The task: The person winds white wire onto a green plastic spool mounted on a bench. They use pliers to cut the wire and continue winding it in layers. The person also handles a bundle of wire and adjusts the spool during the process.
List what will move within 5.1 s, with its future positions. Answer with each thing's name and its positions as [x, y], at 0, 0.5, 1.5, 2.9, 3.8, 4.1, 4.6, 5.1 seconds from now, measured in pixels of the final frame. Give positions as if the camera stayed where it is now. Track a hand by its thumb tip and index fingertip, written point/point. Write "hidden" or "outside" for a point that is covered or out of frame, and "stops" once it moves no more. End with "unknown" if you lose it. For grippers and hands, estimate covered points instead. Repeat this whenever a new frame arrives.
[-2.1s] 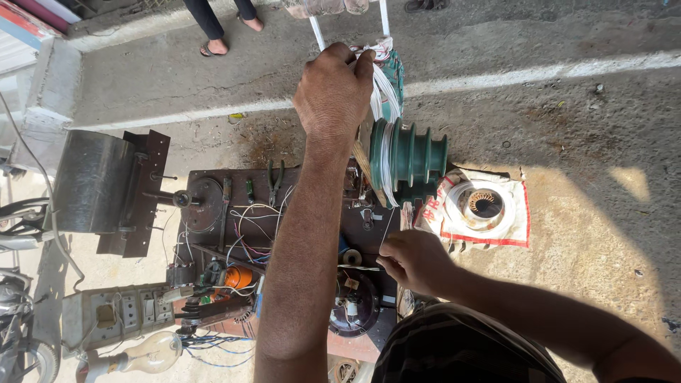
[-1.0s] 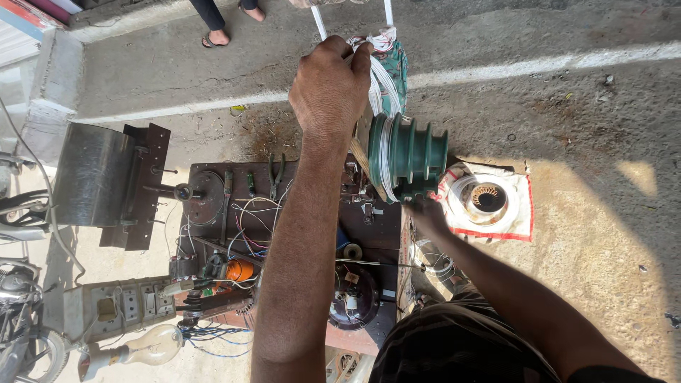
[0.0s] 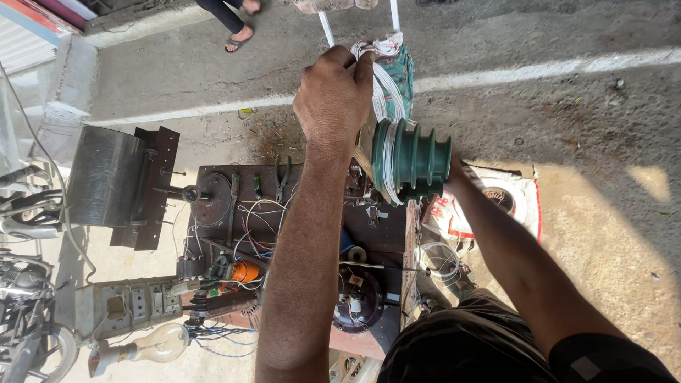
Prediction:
right hand: [416, 159]/[418, 160] [395, 249]/[405, 251] [388, 250]/[400, 254] [392, 183]/[404, 167] [412, 197]/[414, 200] [377, 265]/[385, 269] [394, 113]/[409, 108] [411, 192]/[412, 190]

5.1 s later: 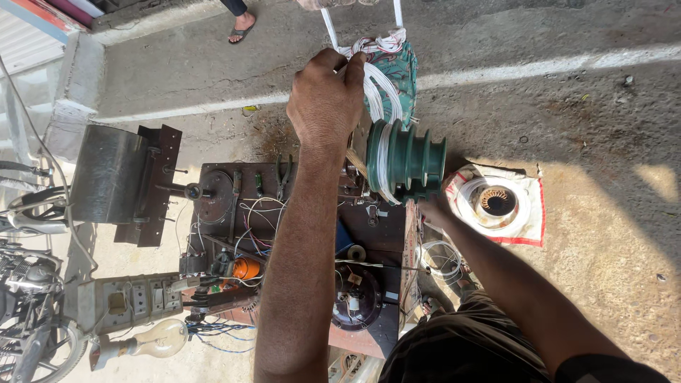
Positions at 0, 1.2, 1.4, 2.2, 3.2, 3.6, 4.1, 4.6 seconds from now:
white winding wire: [383, 163] [383, 161] [384, 163] [385, 162] [385, 163] [385, 160] [384, 142] [387, 145]
right hand: [411, 191]/[413, 189] [406, 200]/[406, 203] [387, 248]/[390, 251] [409, 184]/[409, 182] [417, 126]/[422, 128] [388, 234]/[397, 243] [391, 185]/[402, 166] [393, 171]/[386, 167]

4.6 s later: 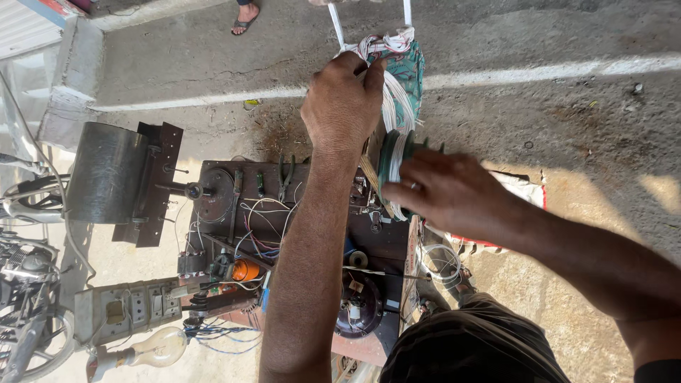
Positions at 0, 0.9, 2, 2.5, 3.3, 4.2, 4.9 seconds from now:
white winding wire: [396, 165] [391, 173] [395, 171] [395, 175] [392, 178] [389, 171] [391, 180]
left hand: [383, 64]/[365, 78] [377, 69]/[361, 81] [380, 68]/[364, 84] [377, 69]/[363, 80] [377, 69]/[362, 81] [373, 73]/[359, 83] [371, 76]/[358, 88]
right hand: [401, 191]/[395, 188] [420, 188]/[418, 184] [411, 209]/[408, 214] [410, 114]/[441, 100] [384, 277]/[383, 279] [414, 208]/[416, 204] [404, 103]/[424, 101]

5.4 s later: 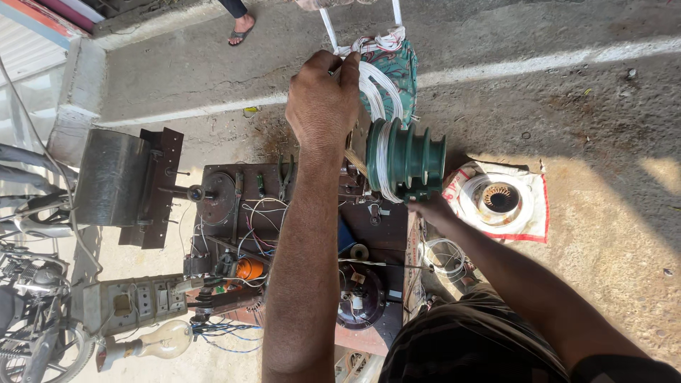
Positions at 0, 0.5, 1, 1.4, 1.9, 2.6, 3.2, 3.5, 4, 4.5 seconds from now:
right hand: [407, 201]/[409, 203] [383, 193]/[395, 201] [417, 170]/[415, 174] [382, 247]/[391, 244] [412, 112]/[420, 112] [388, 204]/[400, 199] [422, 163]/[417, 159] [382, 252]/[390, 259] [406, 100]/[428, 102] [395, 231]/[399, 236]

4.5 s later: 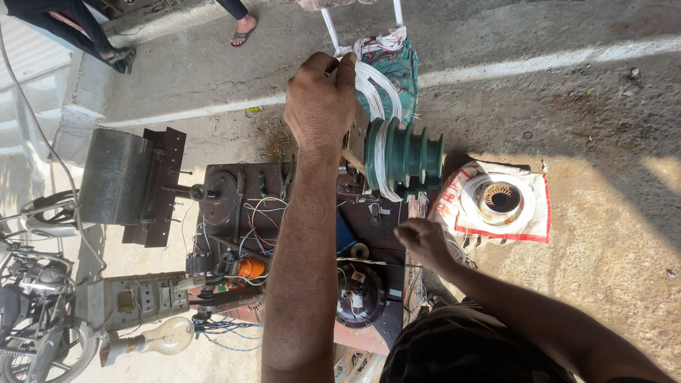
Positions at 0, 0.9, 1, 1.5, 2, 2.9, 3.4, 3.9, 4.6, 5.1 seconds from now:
white winding wire: [380, 161] [383, 163] [382, 164] [382, 163] [382, 162] [380, 163] [384, 163] [384, 147] [383, 161] [379, 160]
right hand: [395, 231]/[399, 237] [409, 199]/[412, 197] [403, 223]/[411, 229] [392, 95]/[408, 93] [402, 222]/[410, 230] [421, 164]/[417, 162] [394, 225]/[400, 224] [393, 191]/[398, 194] [406, 96]/[414, 95] [406, 202]/[409, 207]

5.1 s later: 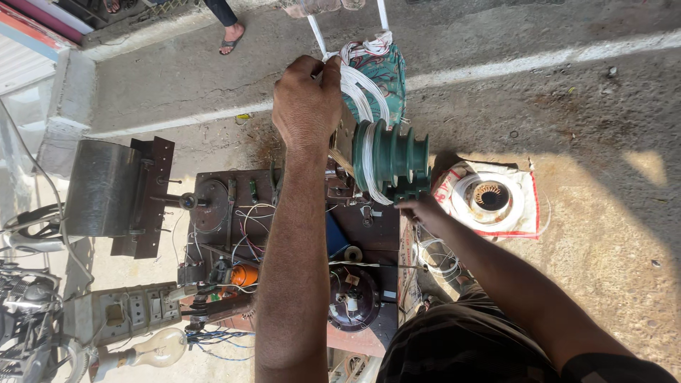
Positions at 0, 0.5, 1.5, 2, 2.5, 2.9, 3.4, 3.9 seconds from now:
white winding wire: [368, 163] [368, 157] [371, 166] [372, 163] [371, 168] [371, 164] [384, 164] [379, 161]
left hand: [336, 62]/[325, 76] [336, 63]/[327, 79] [337, 62]/[328, 77] [347, 65]/[332, 73] [348, 65]/[331, 71] [350, 63]/[334, 71] [348, 65]/[335, 73] [352, 60]/[337, 66]
right hand: [397, 203]/[400, 208] [378, 180]/[383, 178] [384, 248]/[392, 247] [405, 99]/[420, 103] [405, 216]/[411, 223] [402, 224]/[404, 222] [419, 133]/[412, 132] [397, 247]/[406, 243]

